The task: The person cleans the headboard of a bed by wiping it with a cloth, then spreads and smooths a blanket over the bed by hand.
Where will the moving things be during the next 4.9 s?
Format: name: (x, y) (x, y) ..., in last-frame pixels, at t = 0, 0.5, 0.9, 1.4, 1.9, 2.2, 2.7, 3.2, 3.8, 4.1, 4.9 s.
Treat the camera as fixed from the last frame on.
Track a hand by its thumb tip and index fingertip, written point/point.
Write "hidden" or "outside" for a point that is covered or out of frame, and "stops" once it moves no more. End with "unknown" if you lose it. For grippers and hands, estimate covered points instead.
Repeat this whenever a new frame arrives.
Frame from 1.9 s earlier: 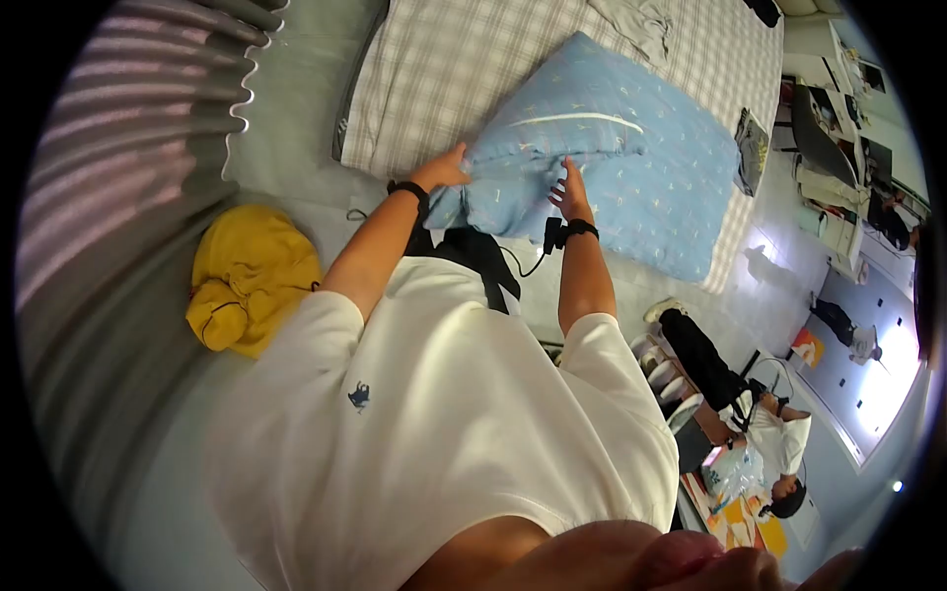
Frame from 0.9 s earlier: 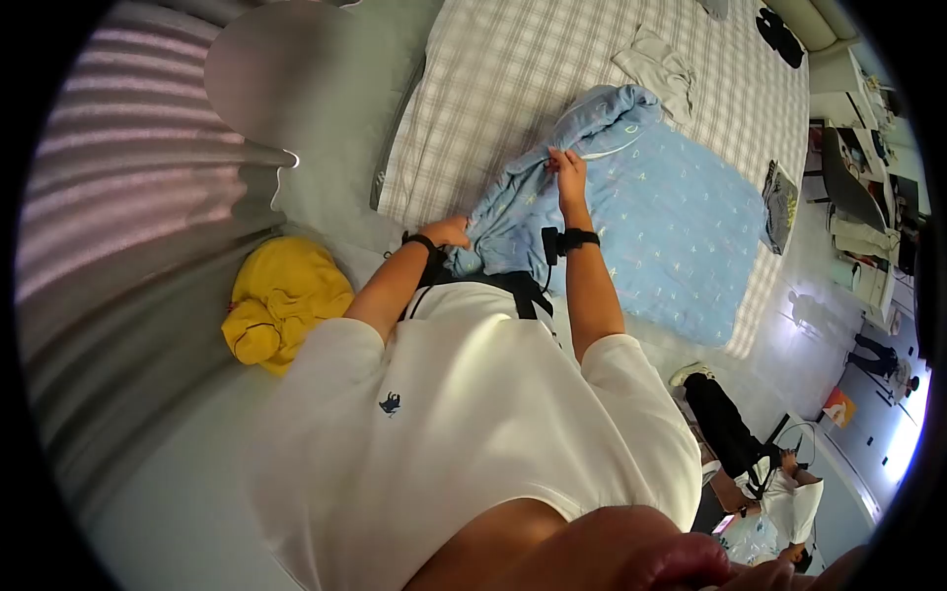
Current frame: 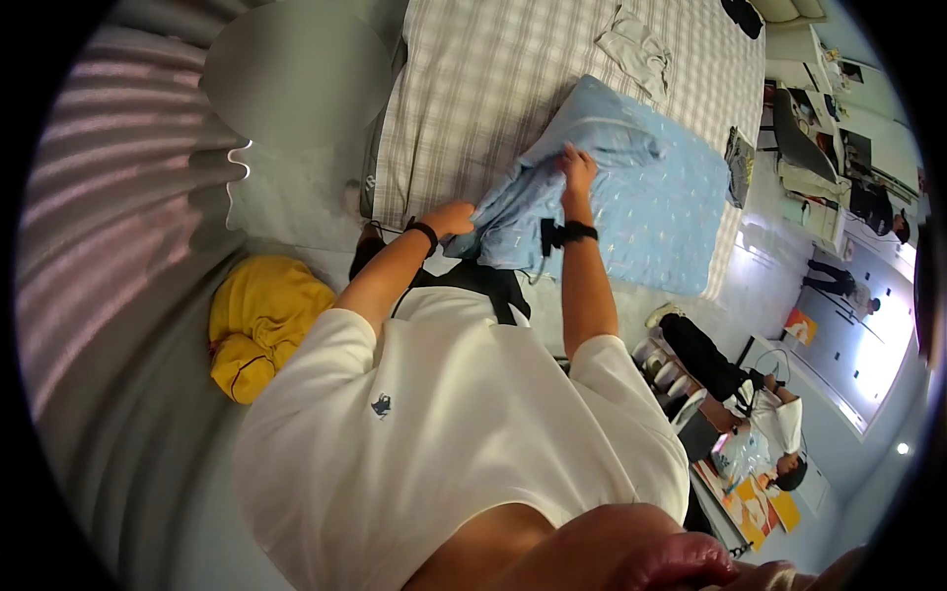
light blue letter-patterned blanket: (614, 192) (564, 169) (564, 169) (526, 185) (544, 192) (522, 185) (506, 174) (519, 191) (532, 199) (539, 193) (537, 169)
left hand: (466, 226)/(466, 218) (310, 147)/(301, 150) (449, 168)/(438, 173) (441, 204)/(436, 186) (521, 186)/(515, 186) (480, 188)/(478, 185) (477, 176)/(457, 175) (468, 72)/(445, 66) (470, 95)/(453, 92) (470, 98)/(452, 98) (492, 48)/(491, 48)
right hand: (567, 146)/(564, 155) (337, 170)/(337, 170) (506, 245)/(503, 246) (502, 238)/(498, 242) (589, 271)/(584, 266) (530, 245)/(531, 247) (507, 227)/(497, 241) (471, 224)/(467, 252) (470, 221)/(467, 252) (468, 231)/(462, 248) (475, 242)/(470, 254)

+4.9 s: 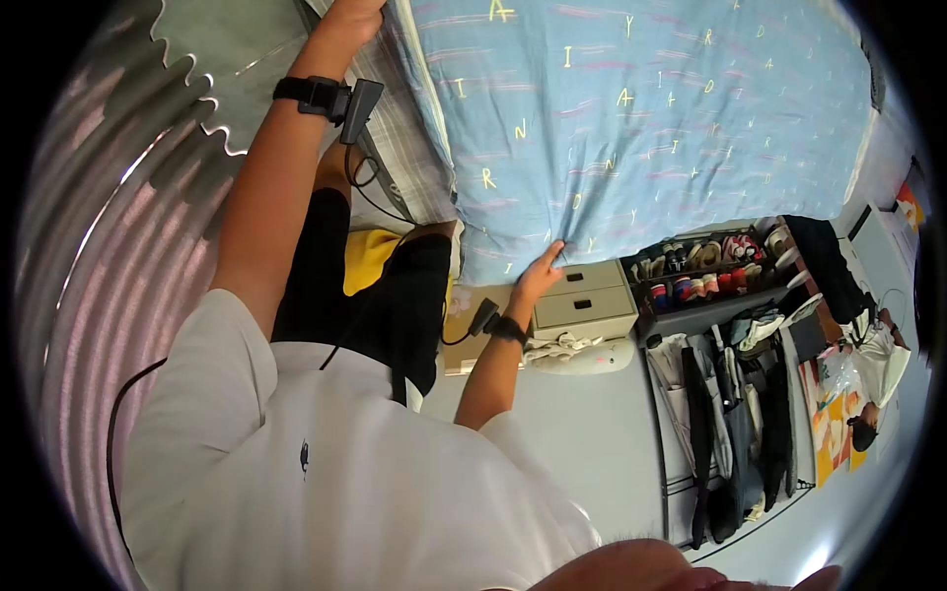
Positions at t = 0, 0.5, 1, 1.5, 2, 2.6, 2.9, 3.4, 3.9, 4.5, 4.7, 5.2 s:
light blue letter-patterned blanket: (629, 118) (632, 116) (646, 104) (636, 103) (643, 110) (638, 113) (627, 114) (613, 106) (601, 121) (610, 112) stops
left hand: outside outside (469, 5)/outside (463, 17)/outside (475, 20)/outside (471, 19)/outside (468, 16)/outside (470, 11)/outside stops
right hand: (557, 244)/(555, 245) (540, 203)/(532, 233) (540, 55)/(565, 37) (637, 150)/(665, 162) (667, 179)/(676, 190) (701, 236)/(707, 254) (620, 168)/(643, 171) (561, 95)/(585, 96) (609, 66)/(641, 63) (707, 197)/(736, 238) (707, 197)/(743, 220) (729, 201)/(745, 213)

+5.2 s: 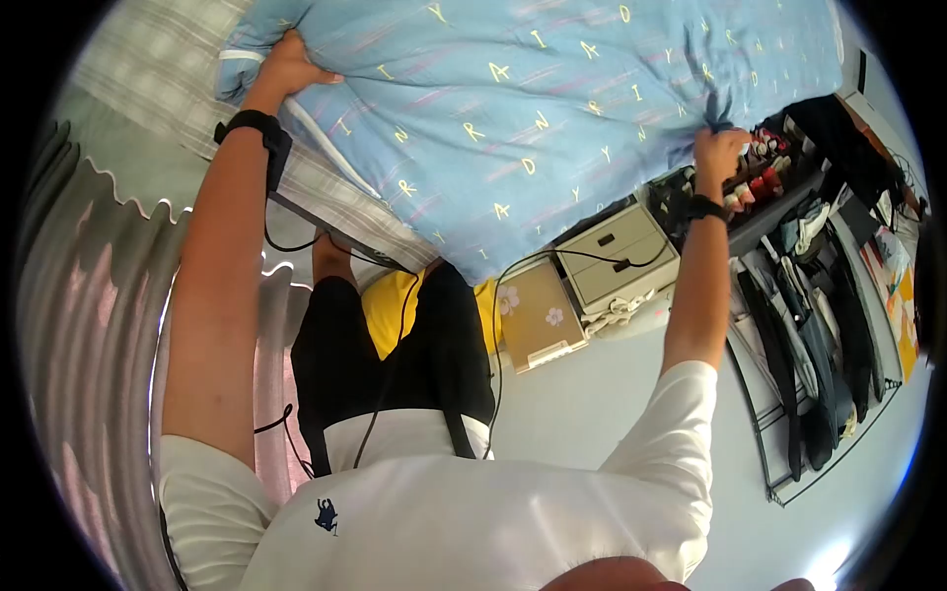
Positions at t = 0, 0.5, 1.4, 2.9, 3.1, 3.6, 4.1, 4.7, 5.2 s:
light blue letter-patterned blanket: (540, 96) (540, 103) (555, 68) (527, 57) (516, 41) (521, 65) (553, 141) (493, 117) (491, 114)
left hand: (337, 77)/(303, 30) (328, 65)/(316, 36) (364, 146)/(338, 159) (329, 118)/(310, 101) (312, 106)/(308, 95) (309, 99)/(312, 89) (289, 155)/(296, 128) (240, 158)/(235, 162) (330, 212)/(324, 200)
right hand: (713, 127)/(736, 132) (456, 108)/(492, 97) (424, 196)/(475, 138) (492, 204)/(495, 195) (539, 210)/(559, 206) (519, 228)/(519, 229) (574, 305)/(560, 286) (452, 275)/(462, 284) (465, 192)/(474, 195)

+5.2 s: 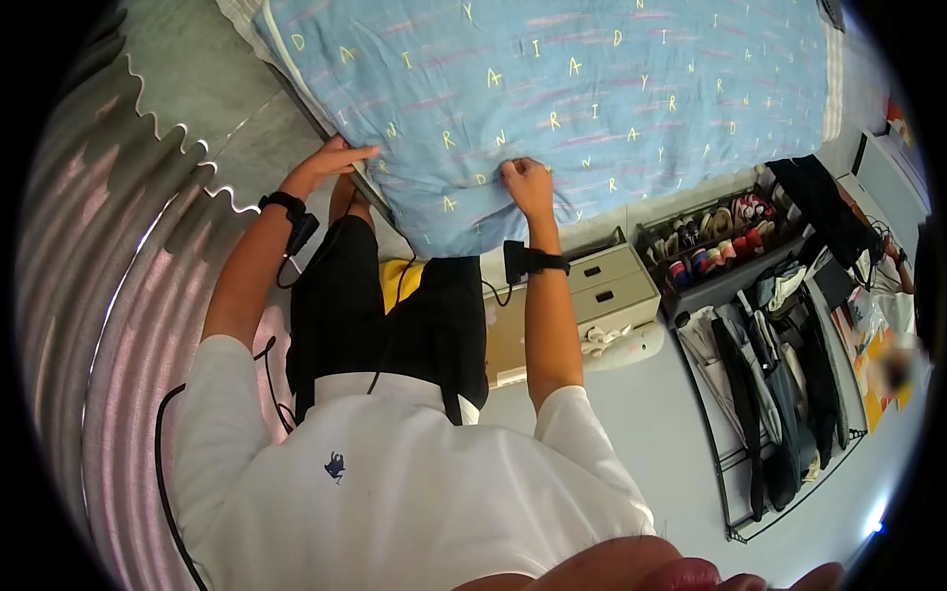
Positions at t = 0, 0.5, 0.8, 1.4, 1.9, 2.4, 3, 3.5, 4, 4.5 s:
light blue letter-patterned blanket: (547, 103) (560, 103) (573, 125) (586, 115) (592, 120) (627, 126) (695, 106) (664, 102) (688, 109) (718, 118)
left hand: (379, 149)/(369, 144) (462, 174)/(470, 139) (459, 170)/(480, 124) (456, 168)/(475, 126) (448, 163)/(467, 118) (447, 164)/(467, 129) (593, 199)/(570, 212) (614, 160)/(573, 175) (591, 175)/(566, 207) (595, 183)/(593, 193)
right hand: (507, 165)/(511, 173) (494, 150)/(501, 150) (598, 134)/(598, 145) (631, 129)/(652, 132) (627, 120)/(641, 104) (632, 122)/(640, 120) (744, 145)/(734, 152) (753, 125)/(761, 142) (779, 138)/(772, 142) (826, 153)/(817, 142)

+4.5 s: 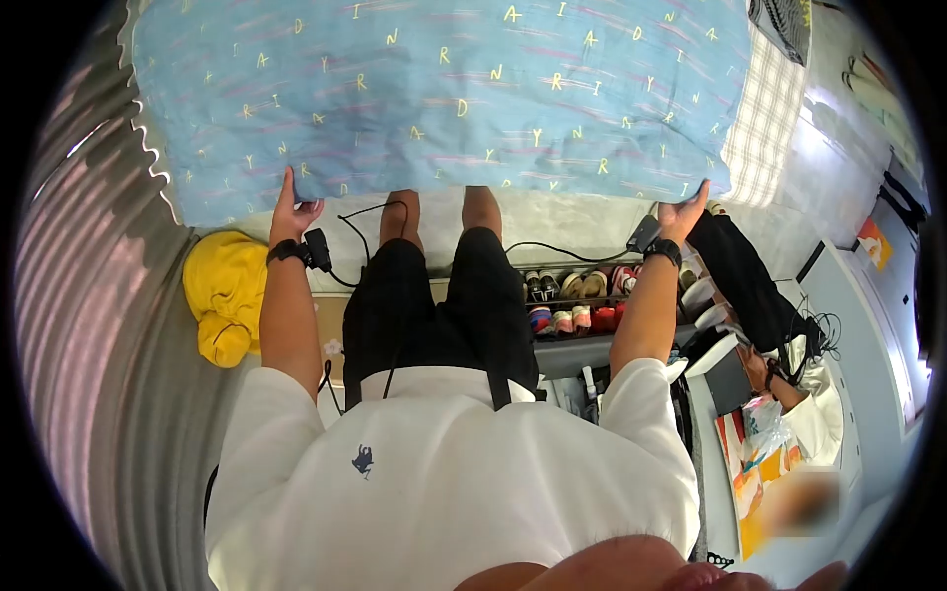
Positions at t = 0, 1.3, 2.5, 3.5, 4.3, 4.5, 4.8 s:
light blue letter-patterned blanket: (436, 92) (426, 76) (441, 75) (357, 62) (293, 6) stops
left hand: (290, 170)/(300, 182) (397, 153)/(375, 168) (448, 107)/(423, 76) (441, 106)/(417, 81) outside outside outside
right hand: (706, 184)/(697, 171) (648, 168)/(644, 165) (588, 171)/(579, 180) outside outside stops

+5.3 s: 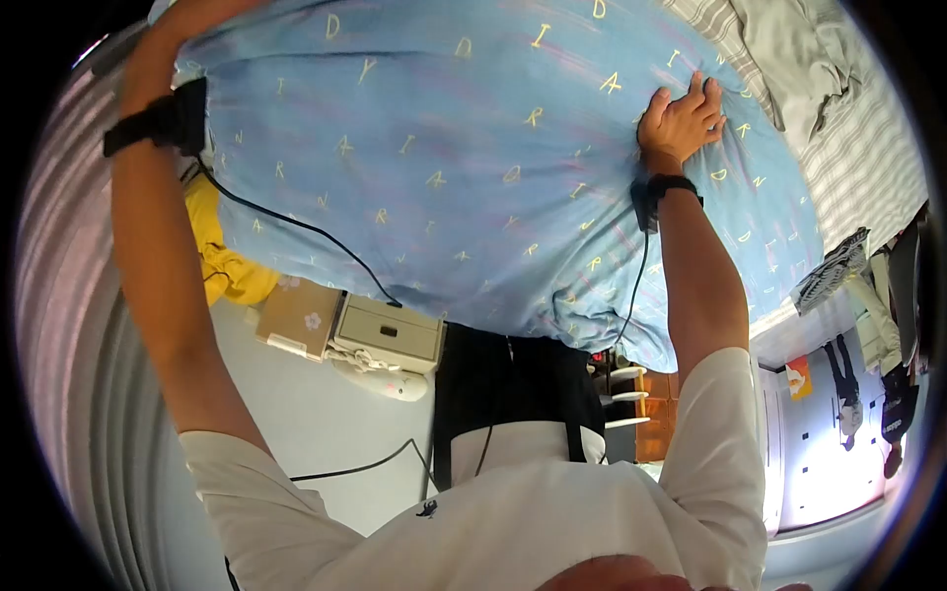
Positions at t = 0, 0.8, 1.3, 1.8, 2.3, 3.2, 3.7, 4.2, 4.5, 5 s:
light blue letter-patterned blanket: (503, 170) (555, 209) (527, 221) (527, 229) (519, 266) (567, 257) (565, 256) (570, 286) (594, 332) (627, 331)
left hand: outside (504, 394)/(500, 374) (345, 565)/(329, 582) (348, 583)/(342, 590) (317, 329)/(307, 301) (297, 240)/(309, 230) (289, 269)/(292, 254) (381, 364)/(368, 343) (475, 437)/(470, 419) (512, 447)/(501, 460)
right hand: (660, 89)/(695, 76) (690, 91)/(702, 85) (669, 87)/(696, 85) (650, 136)/(664, 111) (501, 330)/(511, 297) (507, 284)/(514, 263) (512, 270)/(516, 247) (509, 279)/(516, 252) (528, 311)/(523, 290) (556, 323)/(558, 292)

